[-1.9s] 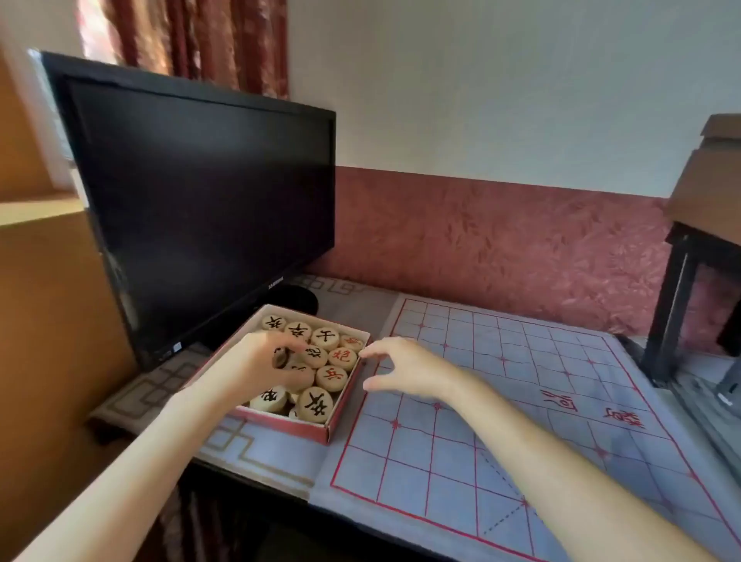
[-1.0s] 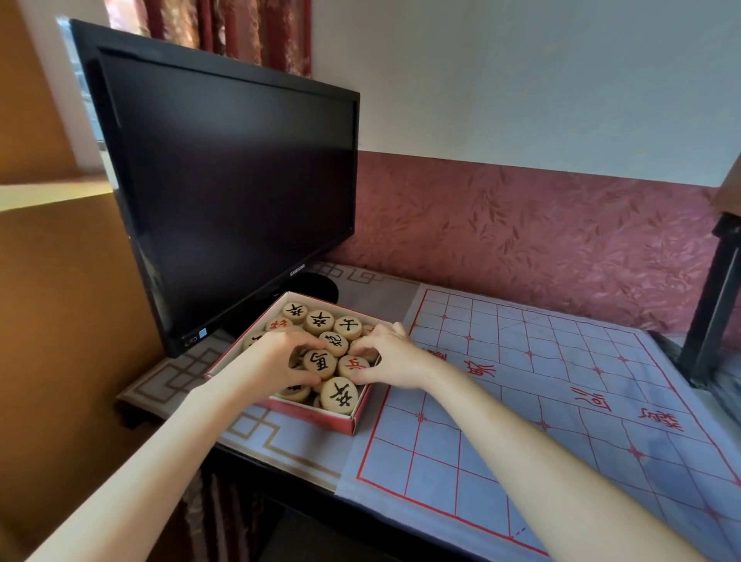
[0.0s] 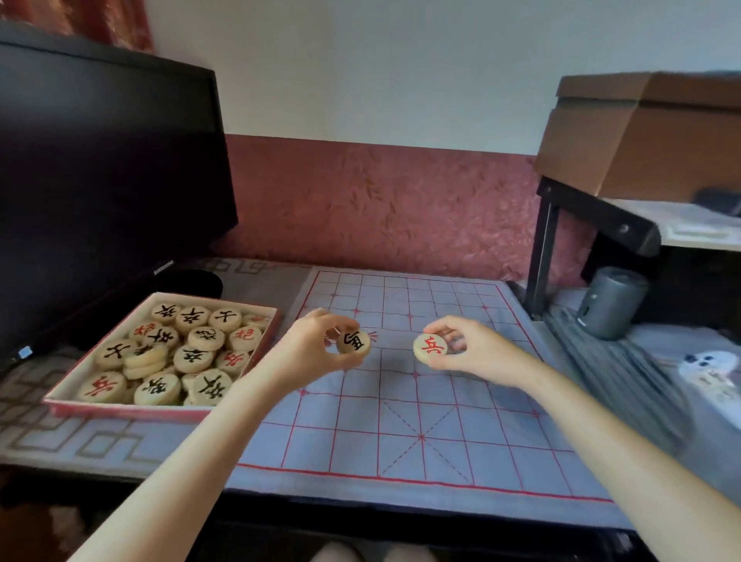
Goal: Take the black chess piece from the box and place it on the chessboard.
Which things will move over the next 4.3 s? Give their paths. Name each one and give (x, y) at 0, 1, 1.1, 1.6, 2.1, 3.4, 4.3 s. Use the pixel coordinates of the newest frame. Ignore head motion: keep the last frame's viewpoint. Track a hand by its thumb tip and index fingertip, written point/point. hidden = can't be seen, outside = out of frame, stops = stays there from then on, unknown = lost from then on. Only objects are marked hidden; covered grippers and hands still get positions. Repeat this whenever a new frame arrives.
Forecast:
black horse chess piece (馬): (353, 342) (475, 353) (475, 353) (474, 352) (473, 290) (473, 280) (473, 280)
red soldier chess piece (兵): (430, 346) (557, 379) stops
left hand: (365, 355)/(361, 321) (487, 369)/(482, 335) (485, 366)/(481, 332) (481, 363)/(478, 331) (482, 300)/(462, 275) (463, 274)/(455, 262) (233, 320)/(237, 306)
right hand: (424, 363)/(421, 335) (555, 393)/(546, 367) (553, 392)/(544, 365) (547, 383)/(541, 353) (515, 319)/(507, 306) (494, 290)/(487, 277) (296, 327)/(292, 309)

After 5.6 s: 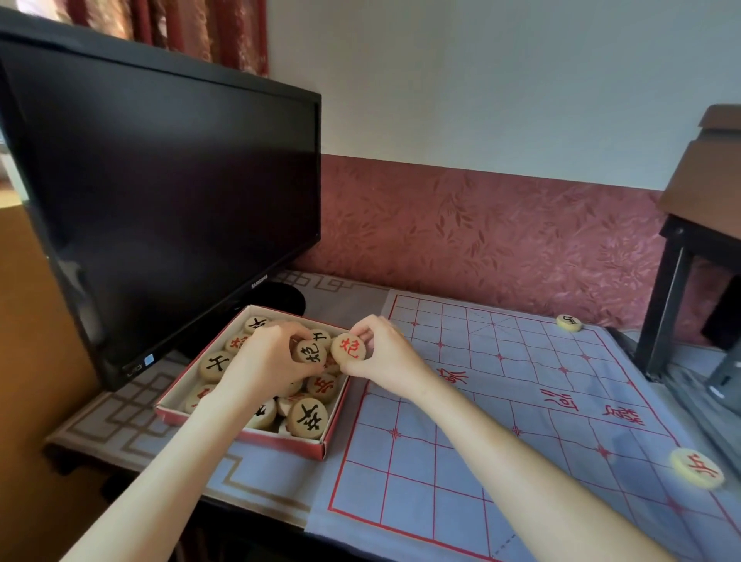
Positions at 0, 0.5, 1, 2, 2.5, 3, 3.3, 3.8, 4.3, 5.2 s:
black cannon chess piece (炮): (308, 352) (398, 355) (513, 381) (591, 382) (581, 350) stops
red cannon chess piece (炮): (348, 348) (448, 364) (600, 402) (674, 503) stops
left hand: (325, 364)/(313, 333) (417, 368)/(405, 331) (530, 395)/(519, 362) (606, 394)/(593, 366) (596, 359)/(580, 336) (601, 351)/(579, 327) (569, 333)/(564, 320) (445, 334)/(448, 321) (277, 372)/(287, 350) (265, 370)/(247, 343)
right hand: (339, 363)/(348, 333) (441, 382)/(442, 344) (592, 424)/(588, 383) (669, 443)/(656, 408) (636, 375)/(627, 358) (640, 376)/(629, 361) (617, 363)/(608, 347) (510, 350)/(505, 332) (363, 381)/(358, 355) (292, 432)/(309, 392)

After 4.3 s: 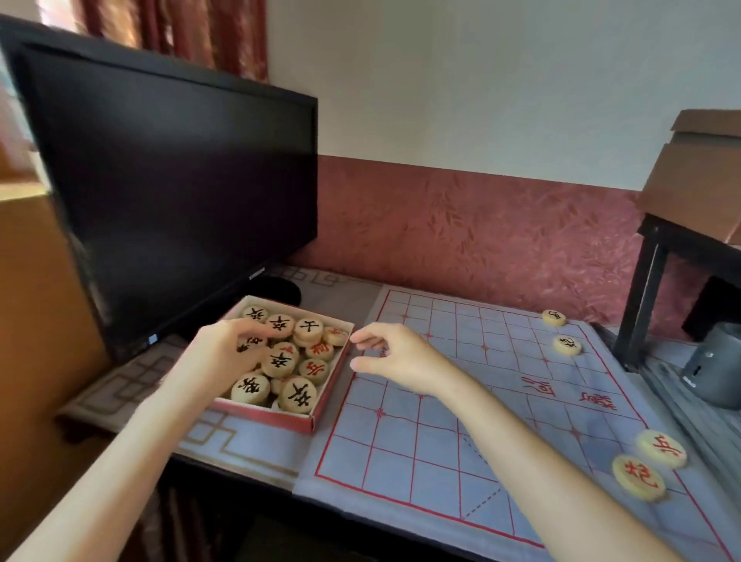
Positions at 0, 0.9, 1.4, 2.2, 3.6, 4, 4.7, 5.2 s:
black chariot chess piece (車): (242, 353) (241, 348) (247, 342) (357, 356) (534, 357) (544, 362) (712, 518) outside
black soldier chess piece (卒): (298, 394) (296, 394) (305, 373) (415, 374) (616, 365) stops
left hand: (270, 352)/(280, 333) (260, 352)/(244, 328) (265, 356)/(254, 319) (373, 375)/(366, 337) (545, 372)/(539, 342) (557, 378)/(551, 346) outside/(731, 494) outside
right hand: (349, 361)/(346, 338) (283, 405)/(300, 372) (290, 377)/(300, 352) (402, 381)/(411, 356) (606, 369)/(616, 369) (613, 369)/(621, 356) (705, 416)/(691, 401) (721, 450)/(703, 431)

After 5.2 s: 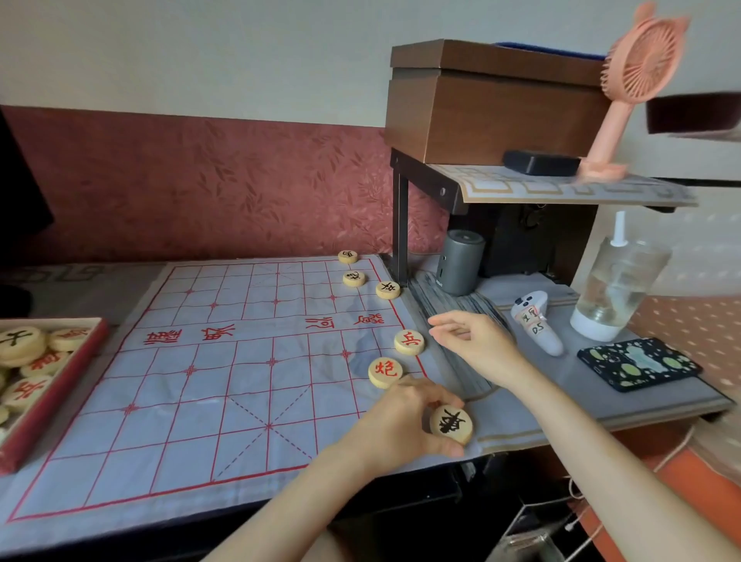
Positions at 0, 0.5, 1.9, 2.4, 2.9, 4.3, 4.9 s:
black chariot chess piece (車): (450, 424) (390, 331) (368, 255) stops
black soldier chess piece (卒): outside outside outside outside outside outside (2, 328)
black advisor chess piece (士): (17, 344) (17, 344) (17, 344) (17, 344) (17, 344) (24, 342) (87, 324)
left hand: (466, 450)/(465, 398) (403, 349)/(397, 313) (375, 256)/(370, 247) (356, 242)/(356, 234) (257, 238)/(264, 231) outside (24, 334)/(8, 299)
right hand: (434, 330)/(427, 319) (423, 319)/(415, 309) (382, 270)/(374, 259) (372, 267)/(366, 256) (300, 260)/(298, 247) outside/(7, 324) (67, 342)/(74, 300)

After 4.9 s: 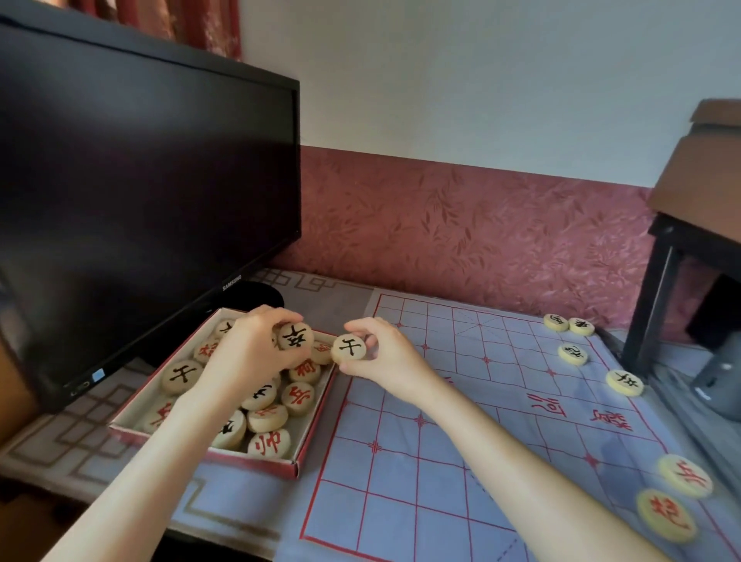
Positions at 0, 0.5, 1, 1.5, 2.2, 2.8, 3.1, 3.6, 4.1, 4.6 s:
black soldier chess piece (卒): (295, 337) (419, 388) (502, 432) (556, 472) (566, 457) (517, 337) (496, 315) (486, 316) (529, 333) (569, 365)
black advisor chess piece (士): (348, 349) (464, 396) (552, 433) (626, 489) (614, 466) (548, 343) (518, 317) (505, 312) stops
left hand: (312, 348)/(304, 313) (429, 394)/(418, 357) (507, 435)/(496, 390) (555, 476)/(543, 424) (560, 464)/(549, 403) (519, 349)/(502, 321) (498, 327)/(482, 306) (487, 332)/(476, 312) (531, 350)/(520, 327) (572, 384)/(559, 354)
right hand: (338, 364)/(343, 324) (452, 411)/(451, 361) (539, 449)/(533, 394) (611, 508)/(603, 446) (605, 485)/(596, 426) (539, 352)/(540, 323) (511, 324)/(515, 304) (496, 317)/(502, 303) (545, 312)/(540, 301) (566, 331)/(558, 316)

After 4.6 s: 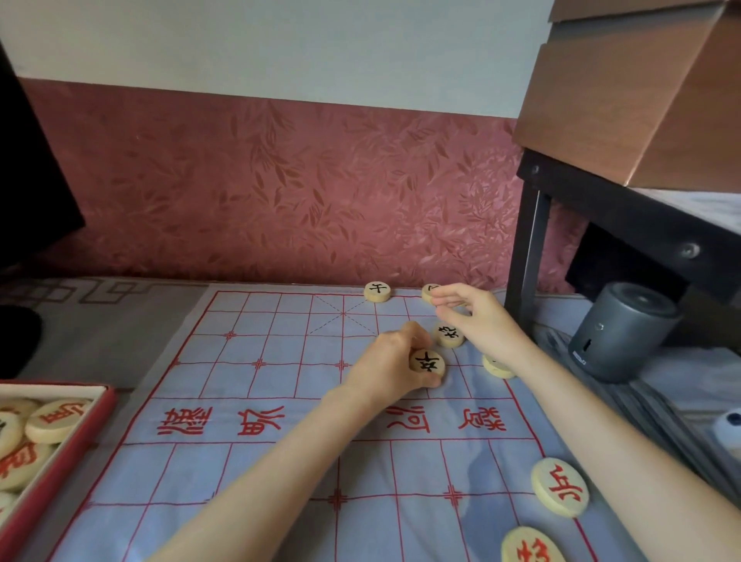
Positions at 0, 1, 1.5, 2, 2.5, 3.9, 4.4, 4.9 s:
black soldier chess piece (卒): outside outside outside outside outside (258, 386) (283, 339) (276, 329)
black general chess piece (將): outside outside outside outside outside (326, 351) (348, 284) (348, 288)
left hand: (442, 379)/(428, 341) (216, 360)/(220, 330) outside outside outside (267, 412)/(265, 360) (295, 354)/(291, 315) (287, 340)/(282, 306)
right hand: (437, 309)/(428, 292) (329, 336)/(323, 314) (73, 410)/(74, 375) outside outside (317, 374)/(321, 319) (340, 292)/(348, 264) (339, 295)/(348, 273)

